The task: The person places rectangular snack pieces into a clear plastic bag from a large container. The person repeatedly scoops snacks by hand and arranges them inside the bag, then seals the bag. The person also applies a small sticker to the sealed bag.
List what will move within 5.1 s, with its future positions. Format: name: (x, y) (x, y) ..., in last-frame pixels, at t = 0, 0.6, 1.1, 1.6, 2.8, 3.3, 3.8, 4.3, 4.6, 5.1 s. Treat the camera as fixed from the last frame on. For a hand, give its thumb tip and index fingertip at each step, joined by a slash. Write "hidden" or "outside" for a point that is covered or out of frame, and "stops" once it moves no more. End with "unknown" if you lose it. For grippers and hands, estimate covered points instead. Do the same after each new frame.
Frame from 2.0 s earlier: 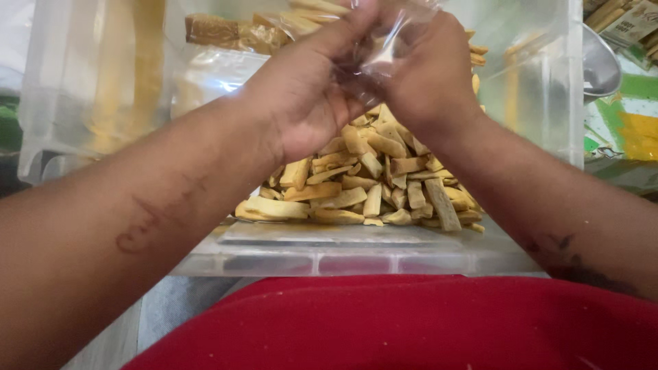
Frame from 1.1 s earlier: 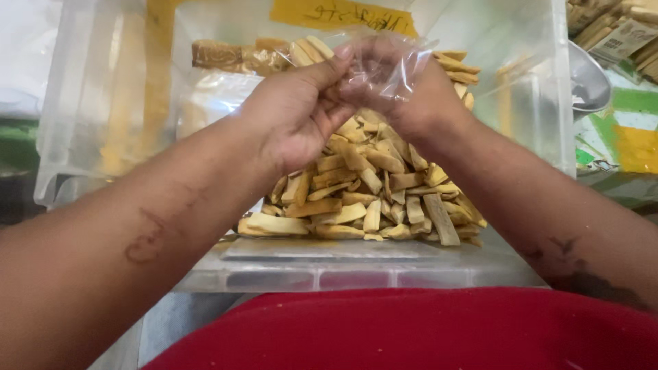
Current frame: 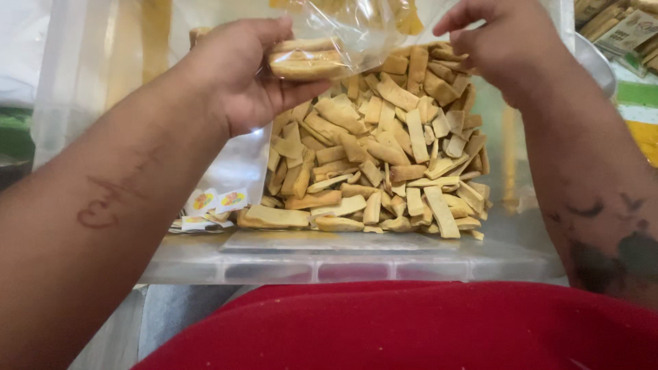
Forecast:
clear plastic bag: (339, 36) (333, 42) (332, 33) (336, 32) (374, 51) (336, 35) (331, 35) (352, 41) (369, 52) (364, 62)
small bunch of snack sticks: (308, 60) (306, 59) (304, 57) (308, 55) (341, 83) (313, 50) (302, 58) (321, 67) (335, 83) (330, 89)
pale snack stick: hidden hidden hidden (371, 89) (358, 55) (311, 28) (300, 38) (318, 45) (335, 63) (333, 68)
thick yellow snack stick: hidden hidden hidden hidden hidden hidden (428, 37) (408, 16) (388, 17) (343, 51)
left hand: (289, 16)/(311, 34) (298, 23)/(309, 31) (292, 16)/(309, 26) (297, 17)/(308, 32) (338, 23)/(355, 37) outside/(311, 9) outside/(304, 8) (304, 1)/(327, 8) (327, 12)/(349, 27) (339, 9)/(359, 30)
right hand: (440, 44)/(428, 37) (403, 103)/(409, 86) (396, 103)/(418, 65) (387, 103)/(384, 85) (397, 54)/(389, 43) (355, 130)/(328, 103) (421, 34)/(420, 40) (418, 21)/(413, 13) (410, 28)/(406, 26) (385, 47)/(362, 33)

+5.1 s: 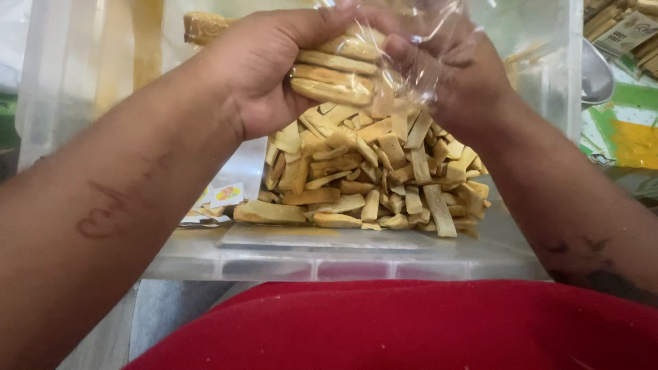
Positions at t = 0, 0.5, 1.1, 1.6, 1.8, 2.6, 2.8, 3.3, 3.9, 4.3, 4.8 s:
clear plastic bag: (368, 57) (326, 38) (325, 37) (341, 30) (358, 45) (342, 36) (332, 31) (335, 39) (342, 52) (341, 77) (329, 72)
small bunch of snack sticks: (332, 84) (302, 57) (301, 60) (310, 66) (335, 87) (317, 74) (311, 65) (314, 73) (319, 89) (322, 114) (316, 111)
pale snack stick: (336, 63) (298, 34) (296, 39) (305, 44) (331, 66) (311, 53) (304, 44) (307, 52) (314, 70) (320, 96) (309, 93)
thick yellow snack stick: (347, 45) (297, 20) (293, 22) (301, 28) (330, 50) (308, 36) (300, 28) (304, 37) (311, 55) (319, 83) (305, 81)
golden snack stick: hidden hidden (424, 70) outside (410, 9) (311, 4) (310, 4) (307, 2) (312, 19) (317, 53) (301, 50)
left hand: (344, 1)/(364, 23) outside outside outside (326, 4)/(344, 16) outside/(318, 7) outside outside/(306, 1) outside/(315, 21) (304, 34)/(313, 52) (278, 22)/(301, 46)
right hand: (391, 41)/(367, 26) (390, 101)/(381, 92) (411, 89)/(422, 75) outside (447, 16)/(460, 10) (419, 72)/(419, 76) (391, 161)/(394, 165) (401, 172)/(399, 148) (397, 182)/(396, 179) (398, 163)/(389, 164) (460, 29)/(441, 28)

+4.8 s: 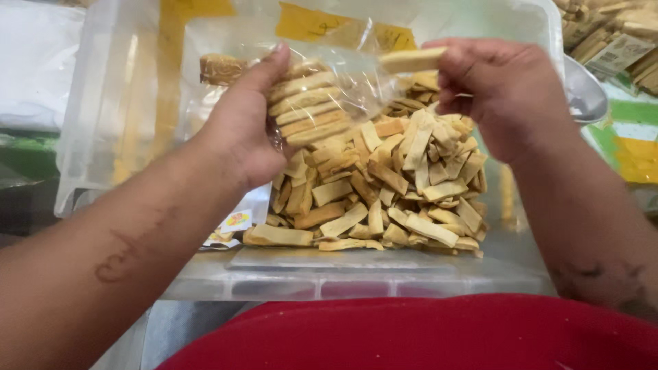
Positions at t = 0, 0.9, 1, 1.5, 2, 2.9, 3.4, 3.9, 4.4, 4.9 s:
clear plastic bag: (327, 90) (354, 106) (354, 109) (363, 108) (359, 112) (330, 103) (323, 87) (342, 103) (344, 118) (340, 99)
small bunch of snack sticks: (316, 127) (328, 149) (326, 152) (342, 154) (339, 157) (310, 147) (307, 134) (321, 149) (322, 163) (323, 146)
pale snack stick: (308, 111) (326, 131) (324, 135) (340, 137) (338, 138) (306, 131) (303, 118) (319, 132) (320, 146) (320, 128)
thick yellow snack stick: (304, 100) (324, 117) (322, 121) (340, 122) (338, 124) (304, 119) (299, 106) (319, 117) (323, 132) (318, 115)
golden snack stick: (300, 71) (323, 85) (322, 89) (346, 90) (342, 92) (308, 90) (302, 77) (325, 87) (336, 104) (324, 83)
long pale snack stick: (413, 59) (374, 63) (371, 67) (359, 65) (358, 70) (307, 66) (304, 52) (328, 58) (330, 71) (321, 49)
golden-edged snack stick: hidden hidden hidden hidden hidden (414, 83) (420, 55) (377, 76) (376, 91) (416, 62)
left hand: (277, 46)/(299, 67) (295, 45)/(331, 73) (294, 42)/(329, 77) (336, 58)/(353, 80) (342, 62)/(358, 84) (300, 62)/(310, 75) (288, 49)/(306, 64) (317, 57)/(330, 77) (345, 73)/(349, 86) (322, 59)/(330, 70)
right hand: (451, 47)/(434, 46) (406, 70)/(390, 54) (401, 73)/(383, 58) (384, 71)/(395, 75) (380, 75)/(398, 68) (404, 118)/(403, 105) (433, 62)/(435, 44) (401, 88)/(403, 66) (385, 102)/(395, 94) (424, 74)/(419, 59)

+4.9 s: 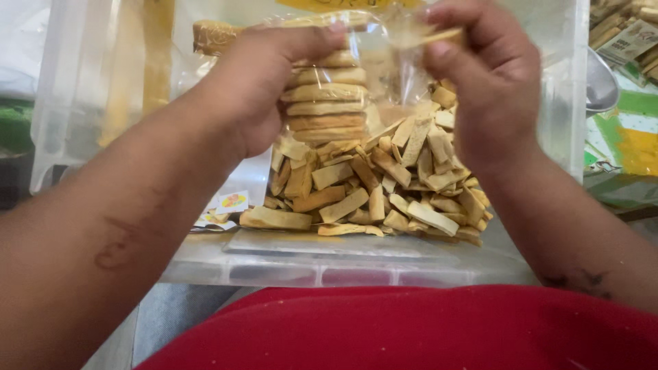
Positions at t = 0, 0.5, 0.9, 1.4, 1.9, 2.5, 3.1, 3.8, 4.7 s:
clear plastic bag: (347, 77) (371, 86) (369, 91) (368, 86) (365, 97) (367, 99) (370, 104) (376, 112) (348, 63)
small bunch of snack sticks: (327, 127) (345, 139) (340, 139) (349, 136) (340, 143) (355, 141) (366, 151) (376, 163) (336, 111)
pale snack stick: (325, 108) (345, 121) (342, 124) (348, 118) (340, 129) (353, 121) (363, 135) (372, 144) (331, 95)
thick yellow snack stick: (324, 94) (347, 107) (345, 111) (347, 104) (342, 117) (351, 108) (360, 123) (369, 131) (328, 87)
golden snack stick: (331, 59) (360, 74) (359, 84) (360, 71) (353, 90) (358, 91) (361, 94) (370, 100) (324, 55)
long pale snack stick: (329, 21) (358, 35) (362, 40) (348, 34) (353, 53) (354, 56) (355, 58) (361, 64) (314, 22)
left hand: (331, 31)/(338, 45) (349, 46)/(352, 41) (356, 60)/(354, 39) (345, 47)/(349, 44) (351, 69)/(349, 56) (356, 75)/(354, 69) (356, 77)/(355, 77) (362, 88)/(356, 84) (310, 43)/(303, 38)
right hand: (440, 52)/(436, 36) (408, 70)/(403, 57) (390, 80)/(386, 69) (400, 64)/(392, 55) (379, 86)/(379, 86) (384, 73)/(375, 70) (385, 74)/(390, 72) (391, 73)/(407, 79) (446, 105)/(444, 93)

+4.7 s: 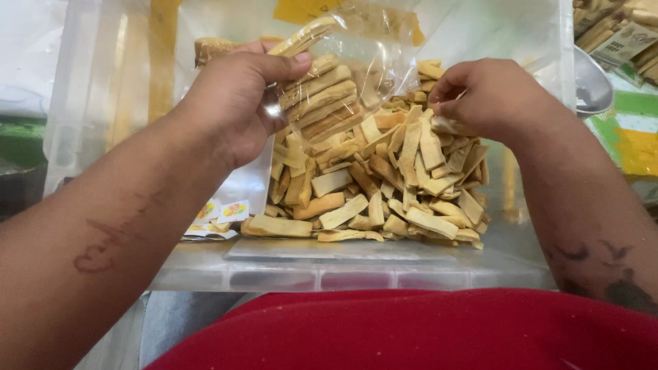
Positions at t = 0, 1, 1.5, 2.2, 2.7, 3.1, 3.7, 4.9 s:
clear plastic bag: (339, 74) (338, 82) (335, 94) (332, 75) (329, 77) (333, 88) (334, 90) (355, 103)
small bunch of snack sticks: (330, 121) (327, 132) (326, 137) (323, 117) (322, 120) (323, 136) (322, 137) (343, 147)
pale snack stick: (324, 106) (321, 115) (319, 121) (315, 102) (313, 106) (316, 120) (315, 121) (339, 131)
thick yellow snack stick: (321, 98) (317, 105) (315, 110) (310, 91) (309, 95) (313, 109) (311, 109) (336, 118)
golden snack stick: (316, 68) (312, 74) (311, 81) (301, 62) (301, 64) (309, 80) (309, 80) (334, 87)
long pale snack stick: (305, 36) (302, 43) (303, 53) (290, 31) (291, 34) (299, 50) (301, 50) (328, 58)
thin snack stick: hidden hidden hidden hidden hidden hidden (426, 79) (404, 63)
left hand: (301, 57)/(296, 52) (300, 63)/(294, 56) (301, 67)/(297, 66) (287, 46)/(289, 50) (288, 50)/(292, 54) (297, 63)/(299, 66) (296, 65)/(296, 67) (321, 69)/(325, 73)
right hand: (439, 111)/(437, 100) (383, 178)/(357, 160) (390, 179)/(389, 167) (485, 22)/(481, 23) (474, 68)/(490, 22) (451, 106)/(443, 56) (426, 122)/(414, 91) (416, 70)/(425, 56)

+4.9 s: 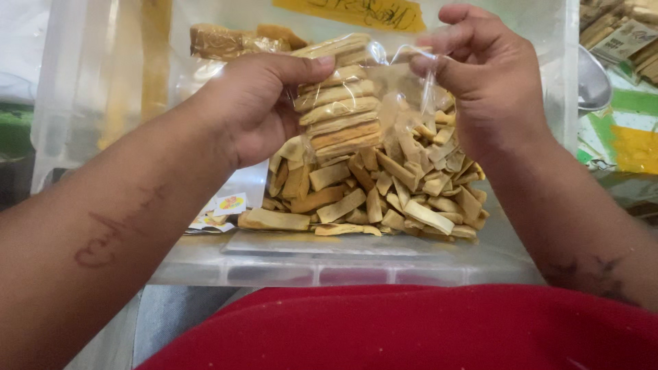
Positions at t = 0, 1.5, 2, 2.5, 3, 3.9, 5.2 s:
clear plastic bag: (358, 95) (375, 88) (367, 93) (355, 103) (358, 96) (310, 64) (336, 69)
small bunch of snack sticks: (345, 140) (347, 141) (340, 144) (337, 149) (337, 145) (293, 113) (310, 116)
pale snack stick: (341, 123) (346, 125) (338, 126) (336, 132) (338, 128) (289, 95) (308, 97)
thick yellow snack stick: (338, 110) (346, 110) (337, 112) (336, 118) (341, 113) (286, 80) (308, 81)
golden snack stick: (337, 78) (357, 77) (352, 83) (350, 90) (354, 85) (294, 48) (321, 49)
long pale snack stick: (332, 48) (350, 43) (340, 50) (335, 63) (337, 53) (265, 20) (297, 21)
thin snack stick: (409, 54) (371, 62) (366, 69) (357, 79) (343, 66) hidden (307, 32)
left hand: (324, 59)/(328, 64) (343, 53)/(357, 74) (339, 60)/(353, 78) (343, 69)/(351, 90) (350, 67)/(349, 76) (284, 26)/(293, 43) (304, 24)/(322, 48)
right hand: (421, 62)/(431, 48) (388, 66)/(413, 71) (380, 81)/(390, 54) (377, 85)/(389, 79) (382, 71)/(390, 68) (409, 75)/(403, 58) (428, 57)/(444, 49)

